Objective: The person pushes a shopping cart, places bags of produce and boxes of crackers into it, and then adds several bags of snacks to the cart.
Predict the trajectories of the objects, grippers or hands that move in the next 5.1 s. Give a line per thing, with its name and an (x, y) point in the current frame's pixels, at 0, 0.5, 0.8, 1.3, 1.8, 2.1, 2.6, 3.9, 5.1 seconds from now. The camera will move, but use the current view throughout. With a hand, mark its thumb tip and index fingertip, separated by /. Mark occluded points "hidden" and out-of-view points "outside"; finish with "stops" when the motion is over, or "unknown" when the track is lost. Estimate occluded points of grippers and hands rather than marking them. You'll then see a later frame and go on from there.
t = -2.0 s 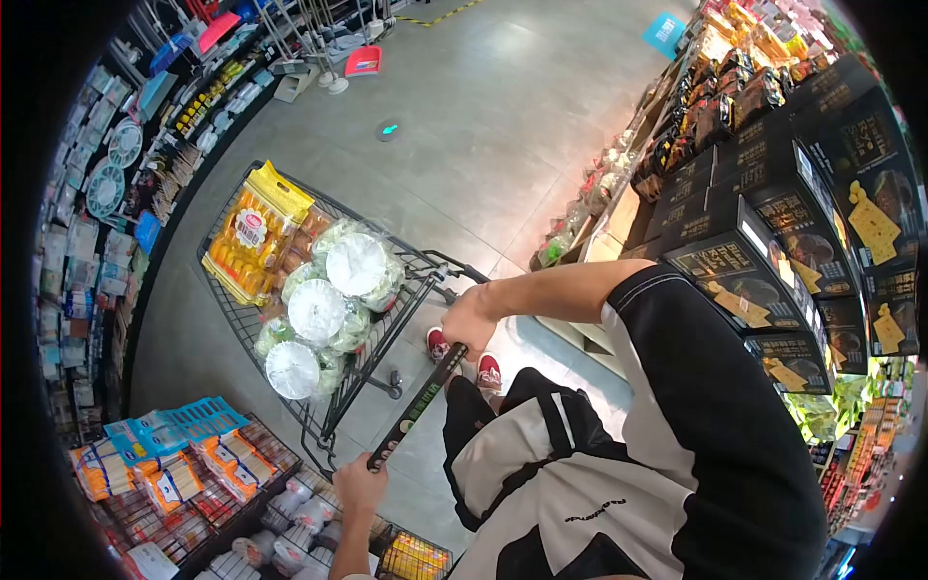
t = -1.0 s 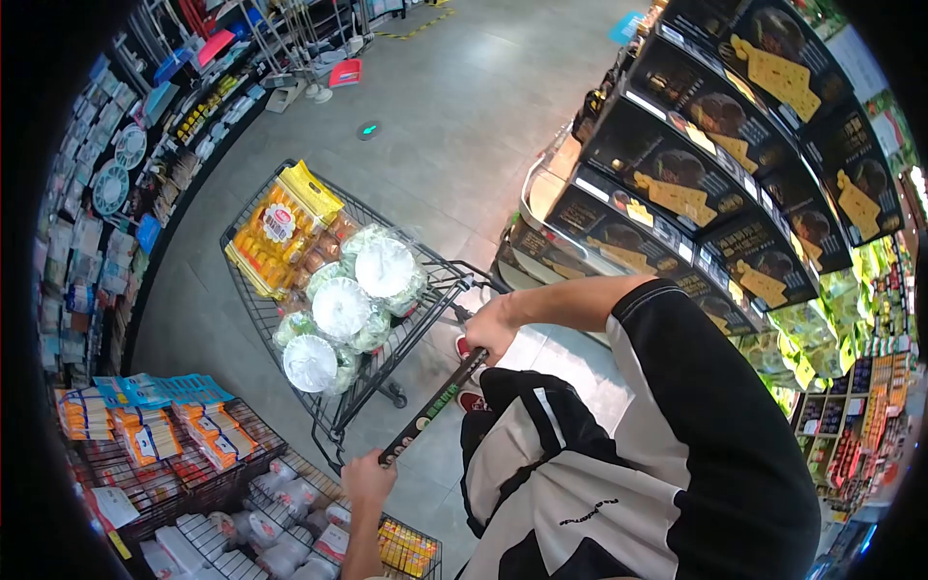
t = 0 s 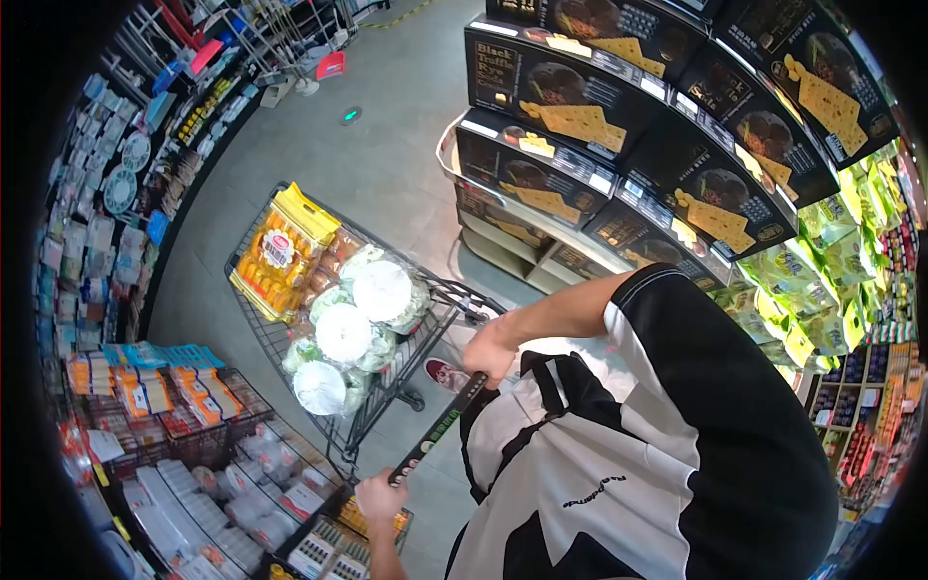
black wire shopping cart: (360, 326) (403, 354) (435, 369) (468, 388) (484, 373) stops
black cracker box: (710, 191) (710, 191) (710, 191) (710, 191) (710, 191) (710, 191) (725, 181) (738, 249) (435, 411)
left hand: (400, 478)/(392, 476) (468, 504)/(460, 502) (501, 517)/(492, 513) (538, 528)/(529, 526) (626, 492)/(607, 469) (716, 297)/(742, 237) (705, 182)/(719, 125) (667, 199)/(697, 159) (412, 441)/(378, 429)
right hand: (490, 387)/(490, 373) (566, 414)/(560, 397) (604, 430)/(599, 414) (632, 443)/(624, 431) (666, 441)/(659, 427) (797, 262)/(812, 241) (789, 236)/(802, 220) (759, 294)/(791, 270) (499, 348)/(462, 324)

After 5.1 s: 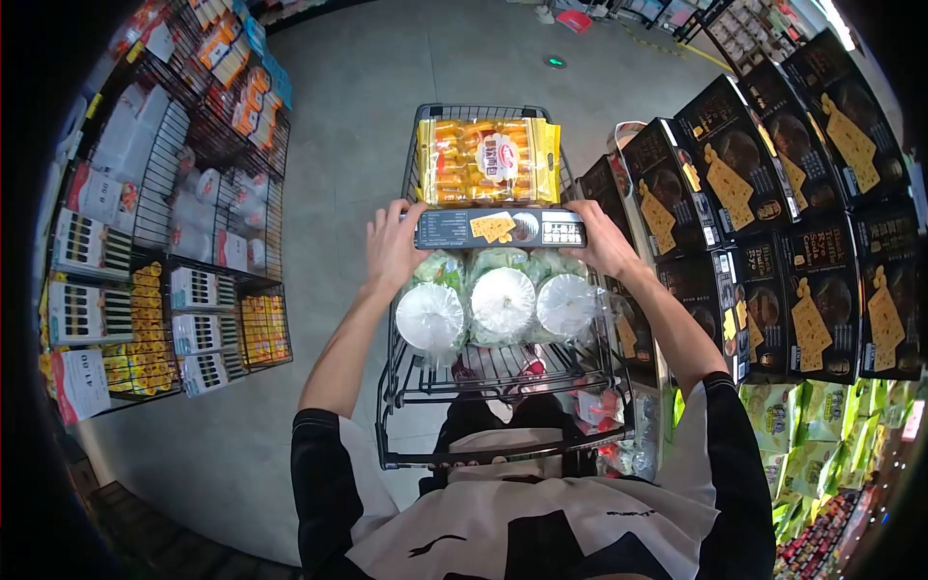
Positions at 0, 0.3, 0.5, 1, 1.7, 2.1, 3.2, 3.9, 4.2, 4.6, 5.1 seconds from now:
black cracker box: (887, 304) (887, 304) (887, 304) (887, 304) (887, 304) (887, 304) (904, 327) (897, 346) (882, 330) (836, 264) (580, 235)
left hand: (428, 250)/(424, 208) (427, 246)/(429, 209) (427, 251)/(432, 211) (430, 255)/(430, 210) (602, 267)/(623, 220) (830, 307)/(860, 288) (865, 323)/(885, 290) (900, 283)/(888, 251) (868, 279)/(853, 239) (792, 245)/(755, 189) (510, 234)/(480, 235)
right hand: (570, 252)/(571, 206) (554, 248)/(547, 207) (551, 251)/(546, 207) (554, 254)/(551, 214) (754, 354)/(762, 335) (880, 386)/(894, 404) (898, 378)/(902, 386) (883, 434)/(896, 436) (883, 426)/(899, 413) (874, 348)/(886, 321) (660, 227)/(655, 227)

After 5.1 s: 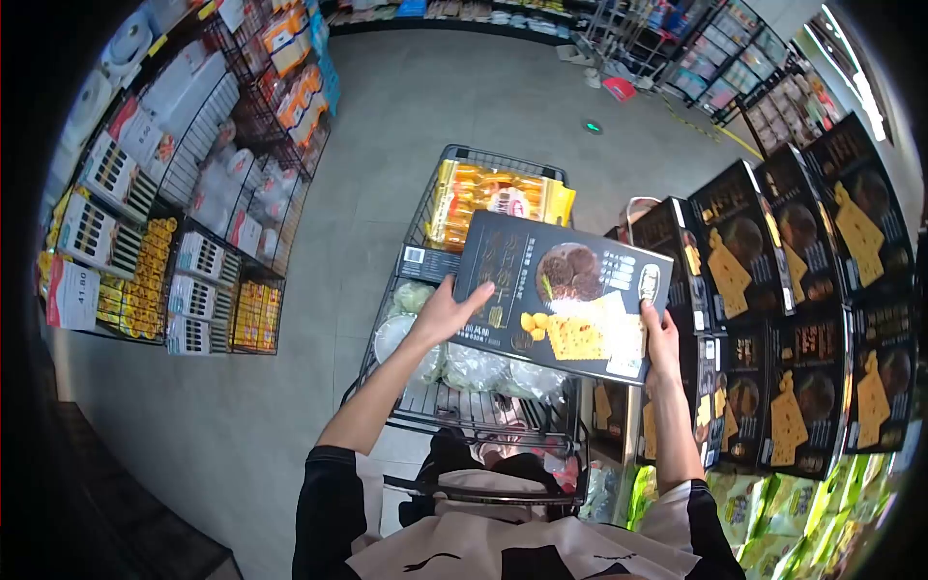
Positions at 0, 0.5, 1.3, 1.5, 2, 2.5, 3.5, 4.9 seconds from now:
black cracker box: (561, 297) (511, 186) (503, 203) (504, 209) (501, 209) (500, 212) (507, 229) (507, 229)
left hand: (493, 283)/(469, 279) (447, 170)/(436, 184) (451, 198)/(432, 194) (439, 202)/(427, 198) (460, 205)/(451, 178) (462, 227)/(450, 205) (693, 401)/(725, 376) (800, 423)/(838, 419)
right hand: (644, 303)/(641, 302) (585, 186)/(578, 199) (564, 199)/(573, 209) (561, 208)/(576, 216) (548, 216)/(563, 195) (547, 253)/(561, 229) (710, 474)/(714, 462) (809, 465)/(834, 474)

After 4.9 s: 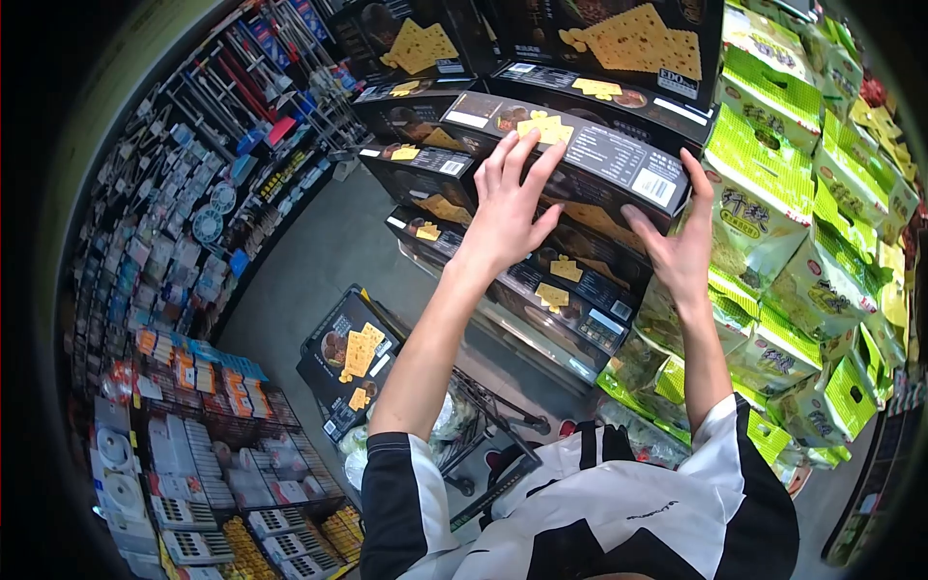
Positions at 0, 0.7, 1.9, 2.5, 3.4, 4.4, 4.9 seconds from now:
black cracker box: (568, 171) (514, 225) (404, 448) (407, 446) (409, 438) (446, 462) (471, 494)
left hand: (553, 210)/(559, 144) (420, 245)/(344, 186) (326, 463)/(339, 461) (343, 457)/(344, 455) (357, 475)/(355, 471) (392, 507)/(395, 502) (417, 536)/(415, 528)
right hand: (626, 210)/(683, 153) (604, 261)/(665, 187) (388, 378)/(405, 364) (405, 373)/(416, 362) (434, 398)/(438, 378) (487, 434)/(491, 410) (521, 473)/(528, 446)

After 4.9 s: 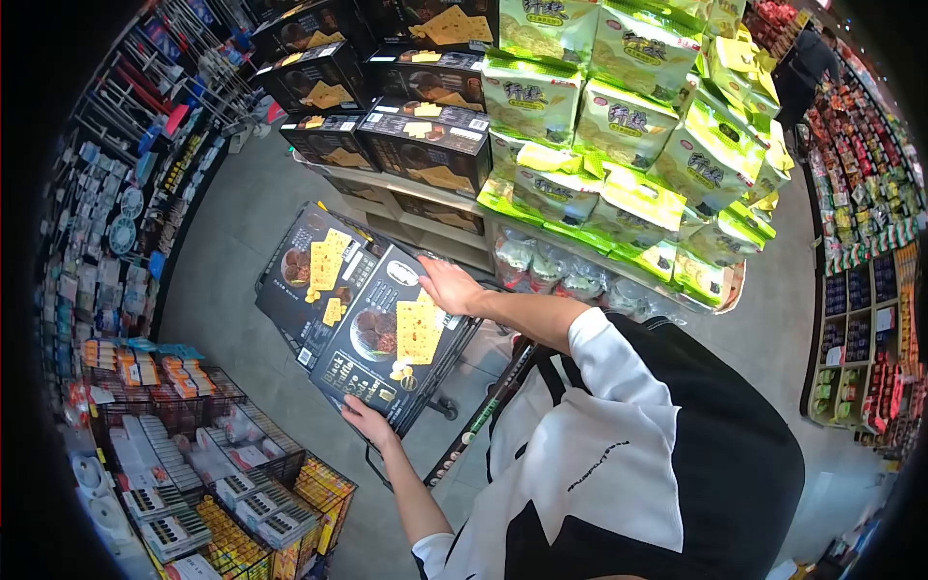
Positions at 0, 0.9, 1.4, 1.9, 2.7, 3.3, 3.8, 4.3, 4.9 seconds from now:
black cracker box: (389, 341) (461, 362) (473, 358) stops
green snack bag: (635, 213) (635, 213) (635, 213) (643, 216) (670, 241) (539, 261) (363, 245) (382, 261) (382, 256)
left hand: (346, 398)/(347, 400) (492, 305)/(462, 283) (637, 216)/(648, 164) (616, 216)/(643, 182) (659, 230)/(681, 205) (544, 289)/(490, 276) (354, 255)/(333, 261) (372, 267)/(357, 280) (392, 287)/(358, 297)
right hand: (420, 281)/(422, 258) (515, 307)/(502, 288) (674, 230)/(676, 206) (661, 244)/(671, 215) (674, 274)/(699, 230) (572, 259)/(558, 231) (375, 214)/(367, 194) (383, 238)/(389, 230) (444, 249)/(440, 235)

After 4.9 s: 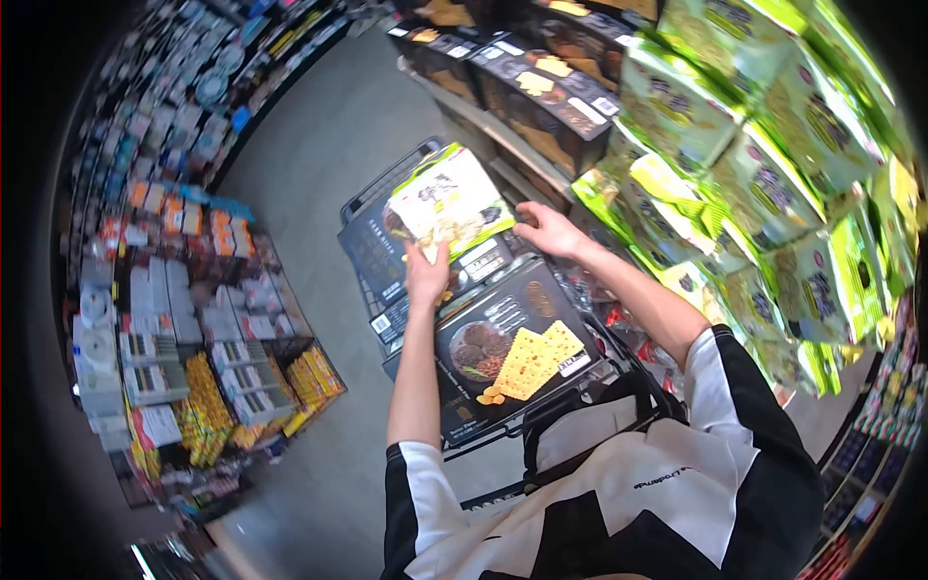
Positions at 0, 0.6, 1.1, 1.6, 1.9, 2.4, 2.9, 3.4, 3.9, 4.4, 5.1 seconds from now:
green snack bag: (670, 206) (670, 206) (662, 207) (653, 178) (462, 159) (339, 260) (370, 247) (391, 254) stops
green snack bag: (826, 283) (826, 283) (826, 283) (826, 283) (826, 283) (826, 283) (826, 283) (826, 283) (826, 283) (829, 278) (828, 327)
left hand: (444, 243)/(407, 237) (600, 174)/(598, 158) (615, 217)/(616, 189) (618, 211)/(589, 167) (413, 227)/(356, 190) (325, 285)/(304, 277) (369, 280)/(345, 270) (360, 293)/(343, 285) (591, 201)/(585, 175) (795, 269)/(796, 226) (795, 327)/(805, 274)
right hand: (514, 228)/(518, 209) (697, 271)/(724, 249) (688, 255)/(707, 233) (688, 220)/(681, 208) (532, 176)/(523, 170) (359, 234)/(374, 225) (397, 249)/(403, 236) (487, 242)/(480, 245) (778, 317)/(783, 303) (821, 327)/(844, 329) (801, 354)/(818, 353)

